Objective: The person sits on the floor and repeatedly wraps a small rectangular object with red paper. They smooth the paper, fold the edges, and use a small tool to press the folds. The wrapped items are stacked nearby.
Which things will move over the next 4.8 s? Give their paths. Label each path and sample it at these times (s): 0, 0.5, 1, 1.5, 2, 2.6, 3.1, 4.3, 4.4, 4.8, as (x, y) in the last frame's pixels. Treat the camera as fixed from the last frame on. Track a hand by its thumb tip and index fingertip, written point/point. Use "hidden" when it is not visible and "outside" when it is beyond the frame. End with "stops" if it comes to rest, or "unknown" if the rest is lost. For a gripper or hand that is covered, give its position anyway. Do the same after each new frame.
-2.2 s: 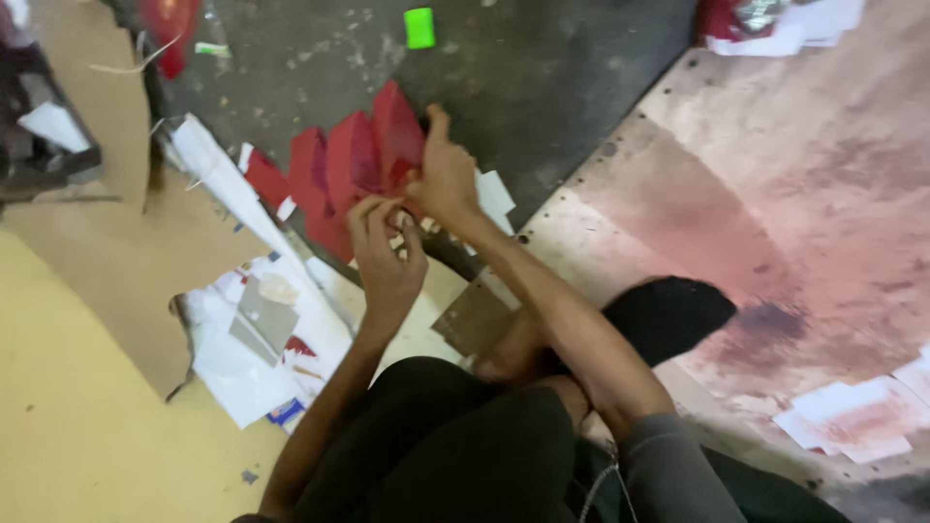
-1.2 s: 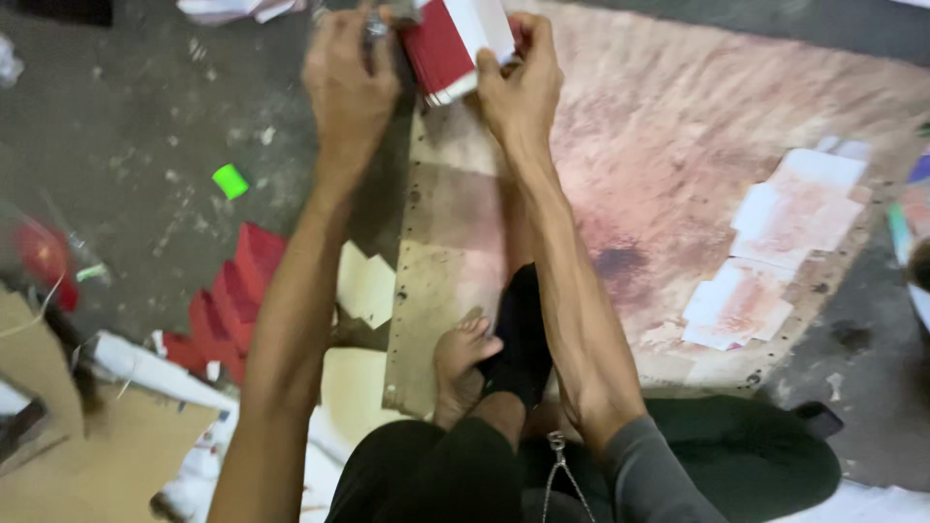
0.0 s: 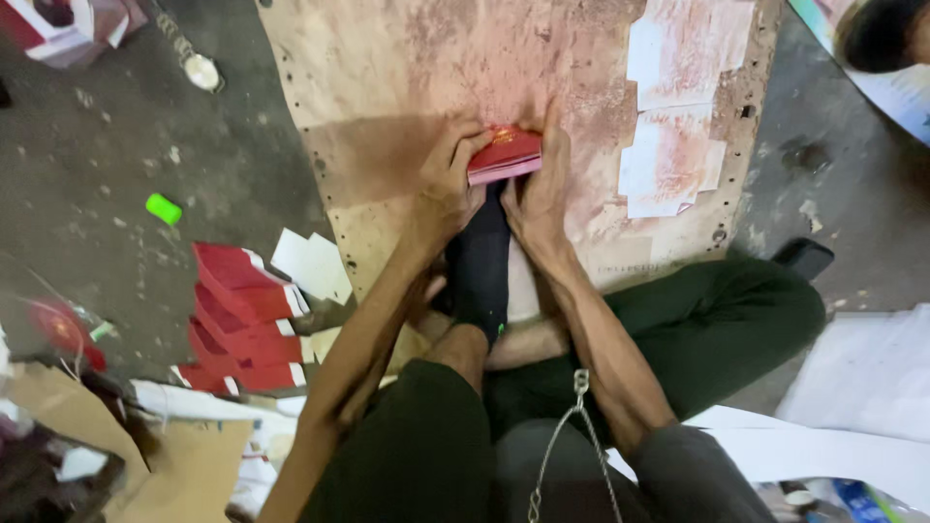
stack of red and white paper blanks: (504, 154) (505, 155) (499, 176) (505, 174) (524, 191) (529, 186) (559, 179) (548, 170) (557, 153) (549, 165)
left hand: (491, 178)/(489, 145) (492, 165)/(470, 135) (508, 191)/(500, 179) (516, 191)/(503, 153) (517, 198)/(502, 172) (521, 208)/(507, 202) (542, 198)/(540, 170) (525, 234)/(555, 205) (519, 233)/(550, 204) (536, 220)/(557, 190)
right hand: (514, 178)/(554, 122) (507, 171)/(526, 144) (544, 197)/(555, 177) (538, 187)/(548, 183) (555, 188)/(553, 200) (556, 203)/(568, 201) (568, 195)/(646, 170) (577, 194)/(626, 152) (575, 182)/(630, 136) (569, 177)/(640, 133)

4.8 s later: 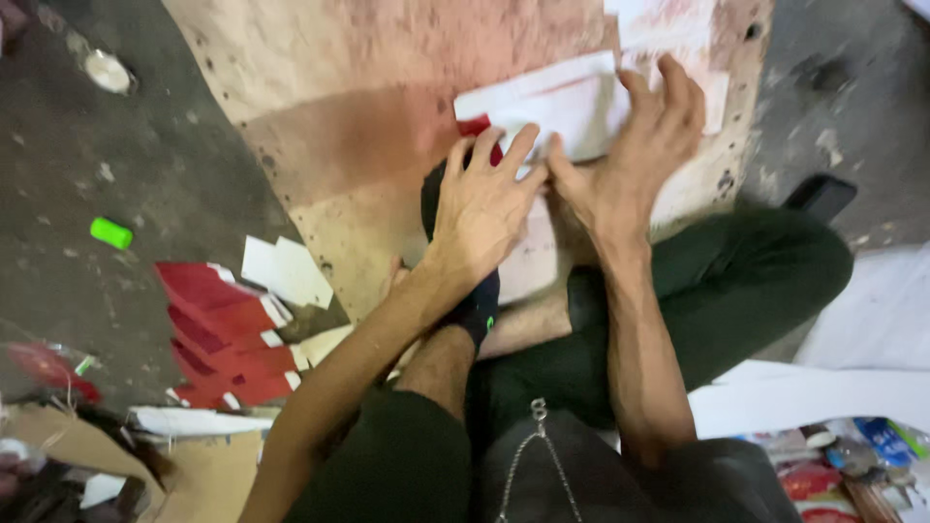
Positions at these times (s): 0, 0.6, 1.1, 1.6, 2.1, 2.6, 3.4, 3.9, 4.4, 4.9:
stack of red and white paper blanks: (538, 110) (551, 101) (552, 111) (565, 84) (553, 123) (526, 128) (519, 96) (566, 96) (538, 92) (546, 109)
black brush with wooden handle: hidden hidden outside outside (666, 152) (566, 100) (654, 58) (555, 152) (576, 103) (687, 68)
left hand: (524, 183)/(545, 147) (537, 167)/(562, 119) (541, 170)/(541, 138) (542, 162)/(548, 125) (539, 174)/(505, 83) (527, 182)/(501, 92) (497, 185)/(543, 133) (517, 170)/(494, 64) (527, 174)/(517, 79) (518, 186)/(575, 140)
right hand: (559, 126)/(642, 62) (580, 130)/(689, 58) outside outside (625, 149)/(665, 99) (560, 149)/(597, 100) (638, 117)/(659, 78) (549, 137)/(584, 88) (578, 133)/(610, 90) (648, 131)/(681, 93)

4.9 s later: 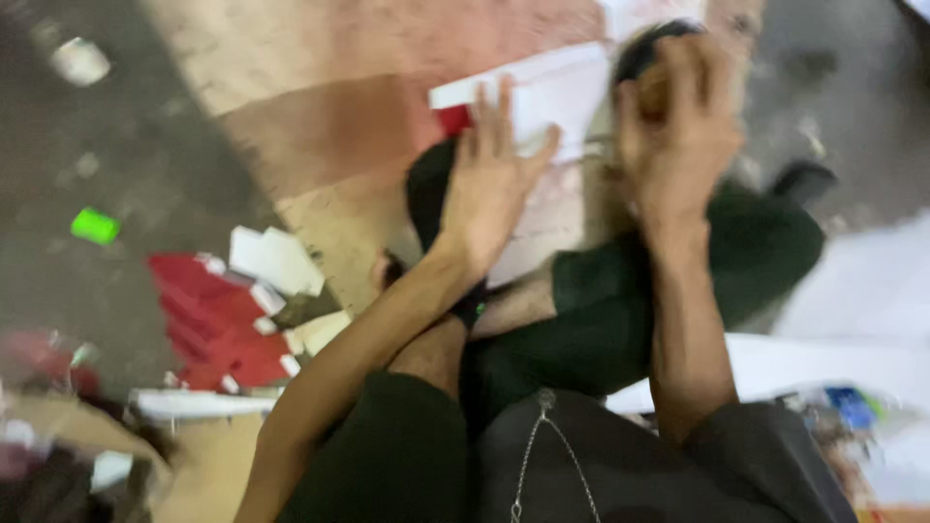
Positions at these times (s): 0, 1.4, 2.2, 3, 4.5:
stack of red and white paper blanks: (526, 105) (533, 126) (541, 123) (552, 121) (434, 163)
black brush with wooden handle: (657, 73) outside hidden hidden outside
left hand: (501, 182)/(556, 135) (495, 147)/(510, 83) (489, 119)/(485, 74) (520, 152)/(536, 105) (420, 192)/(418, 159)
right hand: (627, 125)/(658, 87) outside (528, 180)/(579, 102) (559, 162)/(584, 157) (555, 203)/(555, 181)

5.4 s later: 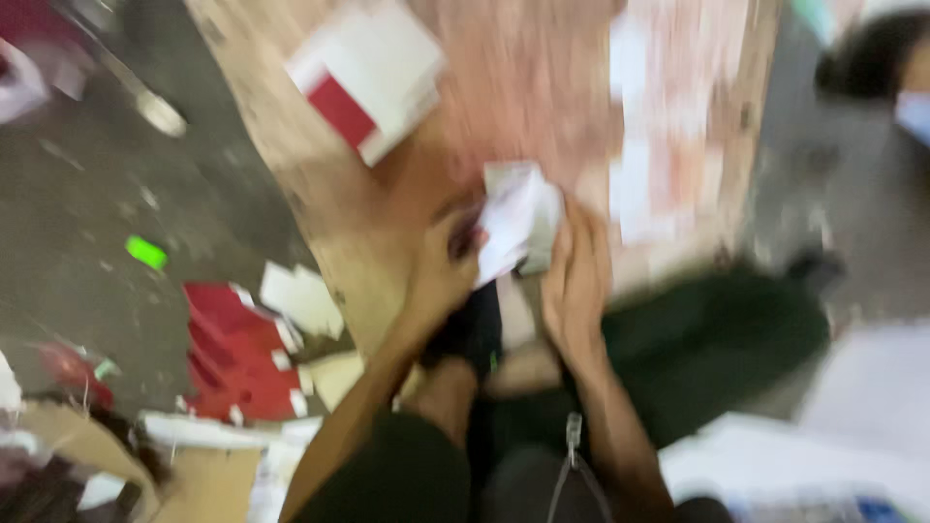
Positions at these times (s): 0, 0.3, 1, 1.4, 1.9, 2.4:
stack of red and white paper blanks: (509, 221) (499, 195) (498, 187) (512, 228) (505, 218) (483, 189)
left hand: (490, 214)/(484, 175) (484, 218)/(476, 174) (491, 219)/(478, 185) (479, 222)/(472, 186) (487, 223)/(481, 191) (487, 235)/(481, 206)
right hand: (564, 218)/(563, 191) (552, 226)/(550, 203) (555, 239)/(556, 222) (564, 237)/(561, 212) (547, 247)/(547, 230) (539, 259)/(542, 240)

